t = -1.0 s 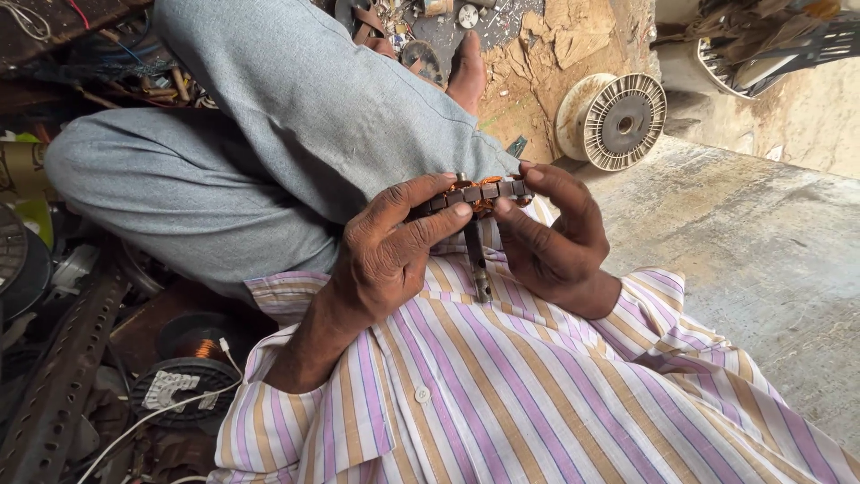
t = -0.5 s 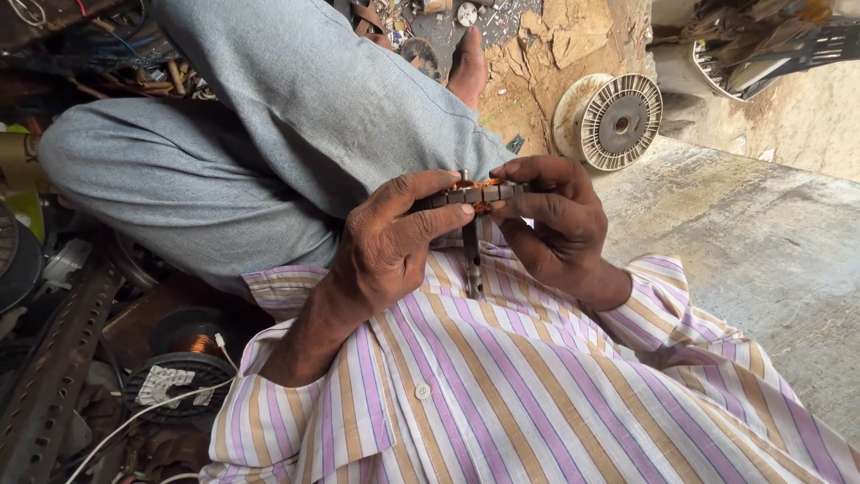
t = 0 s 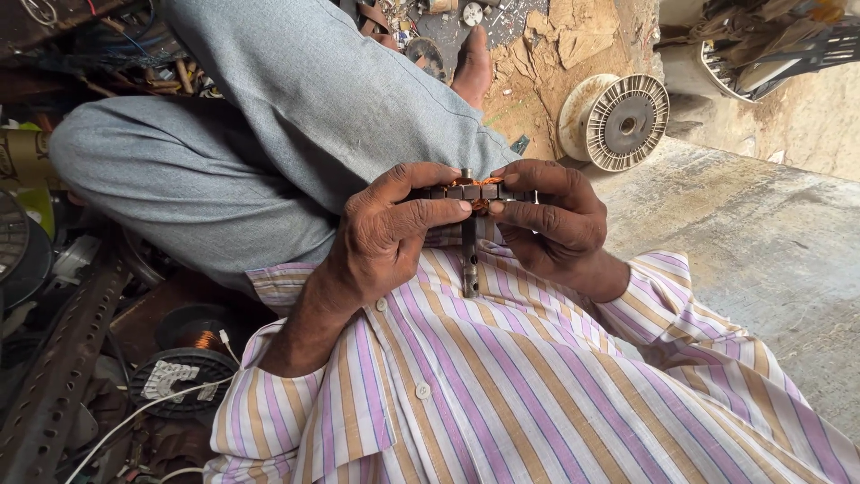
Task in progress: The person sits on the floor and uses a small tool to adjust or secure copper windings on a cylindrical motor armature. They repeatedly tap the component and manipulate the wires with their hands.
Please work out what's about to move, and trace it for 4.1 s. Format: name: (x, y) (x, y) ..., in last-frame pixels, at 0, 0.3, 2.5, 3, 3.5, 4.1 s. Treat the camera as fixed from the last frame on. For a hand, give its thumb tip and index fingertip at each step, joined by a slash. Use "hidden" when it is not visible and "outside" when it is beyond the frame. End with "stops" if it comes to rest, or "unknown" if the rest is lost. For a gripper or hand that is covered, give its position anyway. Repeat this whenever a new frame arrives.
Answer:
copper-wound motor armature with shaft: (469, 194) (468, 190) (462, 177) (432, 179) (440, 199) (438, 196)
right hand: (492, 214)/(492, 207) (481, 206)/(479, 197) (470, 194)/(477, 158) (438, 196)/(442, 164) (458, 228)/(460, 187) (468, 217)/(461, 186)

